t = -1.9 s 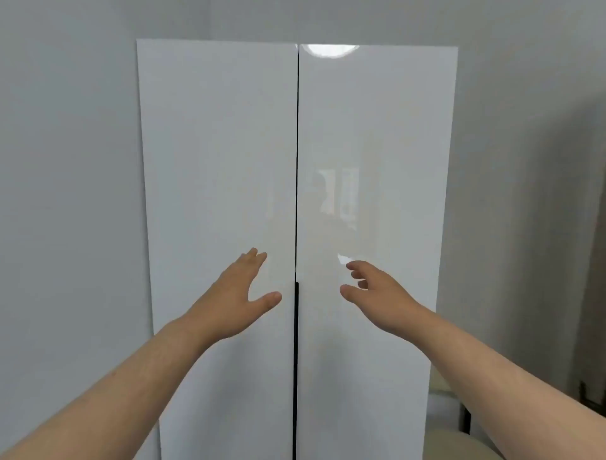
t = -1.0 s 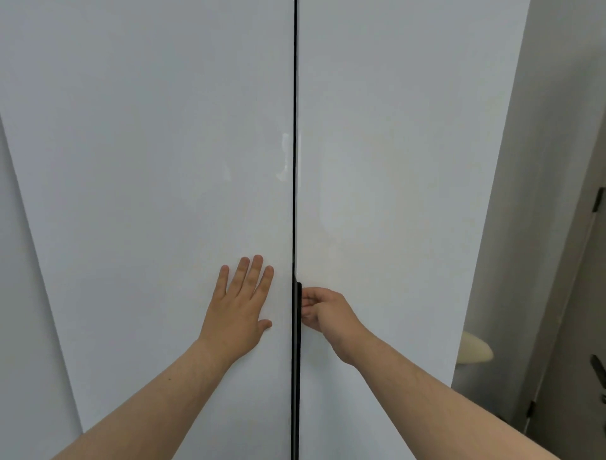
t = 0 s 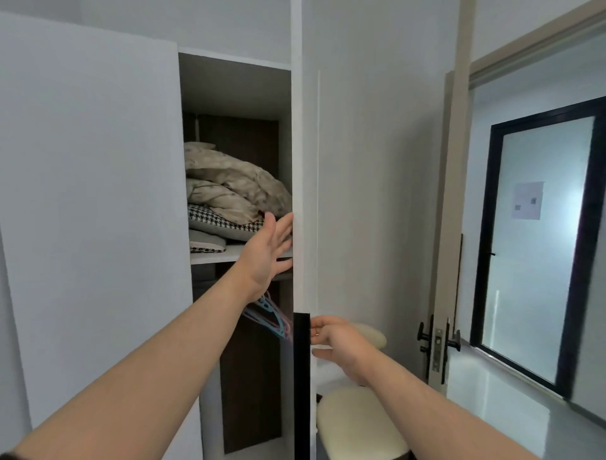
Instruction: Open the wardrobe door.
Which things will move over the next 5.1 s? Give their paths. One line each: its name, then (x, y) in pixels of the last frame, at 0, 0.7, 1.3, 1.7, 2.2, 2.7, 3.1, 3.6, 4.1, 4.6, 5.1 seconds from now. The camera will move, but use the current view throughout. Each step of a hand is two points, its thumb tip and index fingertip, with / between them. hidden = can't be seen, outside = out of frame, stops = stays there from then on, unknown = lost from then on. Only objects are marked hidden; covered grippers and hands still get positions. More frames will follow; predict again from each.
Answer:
white wardrobe door with black handle: (305, 266) (341, 248) (357, 228) stops
plain white wardrobe door: (99, 266) (99, 266) (99, 266) (99, 266) (99, 266) (104, 212) (111, 212) (87, 210) (13, 195) outside outside
left hand: (272, 212)/(299, 215) (391, 216)/(398, 213) (241, 224)/(221, 187) (171, 221)/(146, 185) (190, 235)/(164, 205) (196, 246)/(170, 213) (188, 254)/(164, 215) (152, 264)/(107, 219) (58, 283)/(5, 220) outside outside
right hand: (318, 348)/(298, 331) (411, 338)/(387, 319) (309, 238)/(321, 201) (227, 228)/(236, 197) (207, 254)/(210, 233) (208, 278)/(216, 260) (208, 279)/(217, 261) (175, 240)/(178, 233) (47, 145)/(17, 146) outside outside

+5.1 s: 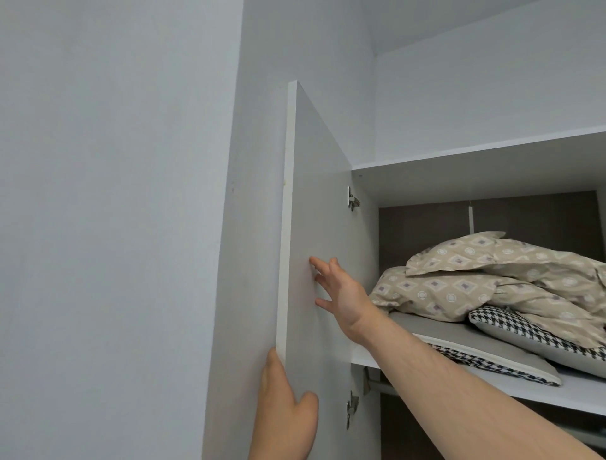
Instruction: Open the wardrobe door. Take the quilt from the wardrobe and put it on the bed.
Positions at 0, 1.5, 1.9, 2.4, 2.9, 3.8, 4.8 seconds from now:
plain white wardrobe door: (315, 313) (388, 243) stops
beige patterned quilt bundle with open seam: (511, 261) (511, 261) (511, 261) (511, 261) (529, 266) (523, 281) (544, 276)
left hand: (310, 395)/(291, 342) (511, 262)/(488, 241) (526, 252)/(505, 234) (480, 232)/(463, 230) (484, 248)/(468, 250) (472, 261)/(467, 272) (447, 254)/(444, 274)
right hand: (330, 260)/(308, 260) outside outside outside outside/(598, 286) (605, 287)/(605, 301) outside

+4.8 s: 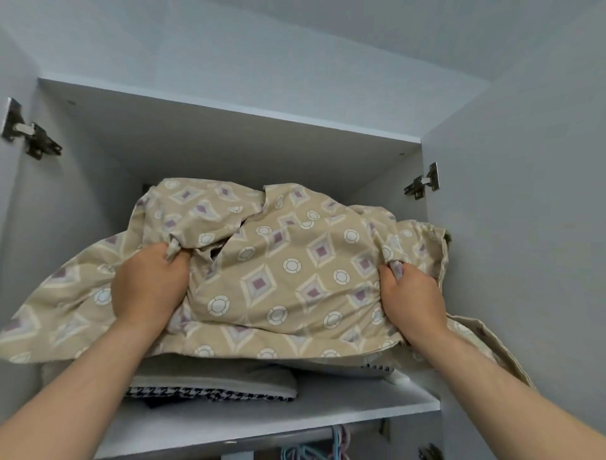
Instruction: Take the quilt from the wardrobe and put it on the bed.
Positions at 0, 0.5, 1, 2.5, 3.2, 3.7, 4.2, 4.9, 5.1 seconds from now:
beige patterned quilt bundle with open seam: (289, 275) (321, 355) outside hidden hidden hidden hidden hidden hidden
left hand: (181, 243)/(171, 275) (168, 326)/(151, 377) (195, 437)/outside unknown
right hand: (386, 262)/(387, 283) (479, 317)/(490, 355) outside unknown

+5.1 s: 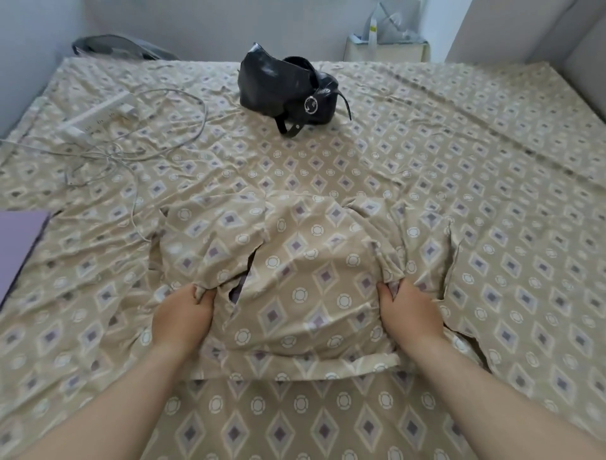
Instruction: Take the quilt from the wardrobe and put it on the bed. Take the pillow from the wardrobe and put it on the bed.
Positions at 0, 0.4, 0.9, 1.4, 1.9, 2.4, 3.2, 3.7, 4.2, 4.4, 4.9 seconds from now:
left hand: (210, 283)/(204, 308) (176, 208)/(159, 180) unknown
right hand: (382, 281)/(392, 297) (413, 227)/(445, 201) unknown

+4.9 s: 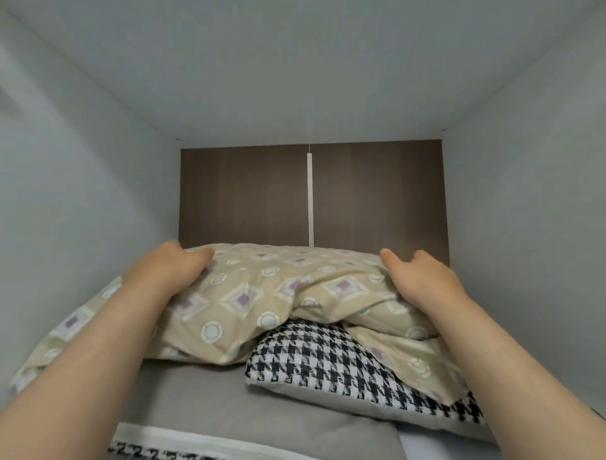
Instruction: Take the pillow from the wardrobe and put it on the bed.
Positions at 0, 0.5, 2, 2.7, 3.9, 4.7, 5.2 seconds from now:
beige diamond-patterned pillow: (270, 289) (272, 295) outside hidden hidden hidden hidden
left hand: (213, 247)/(181, 251) (228, 273)/(183, 289) (127, 248)/(59, 328) unknown
right hand: (384, 247)/(411, 262) (353, 276)/(376, 297) outside unknown

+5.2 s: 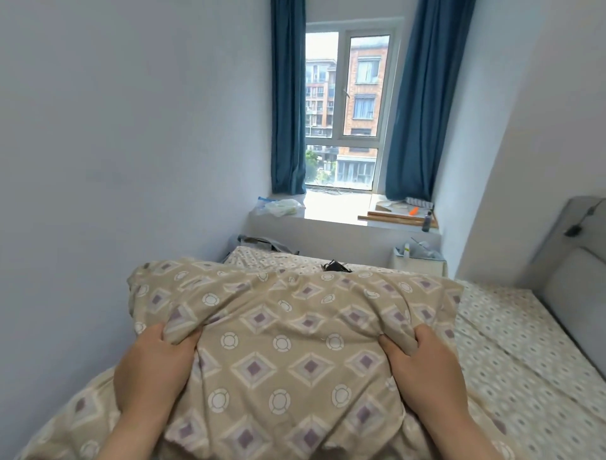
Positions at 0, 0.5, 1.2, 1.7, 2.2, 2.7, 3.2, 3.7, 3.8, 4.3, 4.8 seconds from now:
beige diamond-patterned pillow: (289, 365) (329, 337) (318, 376) (319, 379) (329, 386) (329, 386) (329, 386) (329, 386) hidden hidden hidden
left hand: (196, 320)/(176, 347) (277, 305)/(266, 318) (288, 344)/(278, 351) (291, 351)/(274, 356) (288, 344)/(275, 332) (297, 311)/(296, 300) (357, 313)/(363, 303) outside unknown
right hand: (381, 332)/(404, 350) (389, 330)/(402, 344) (364, 371)/(373, 381) (363, 379)/(376, 383) (363, 372)/(390, 371) (359, 332)/(376, 325) (446, 375)/(470, 361) unknown

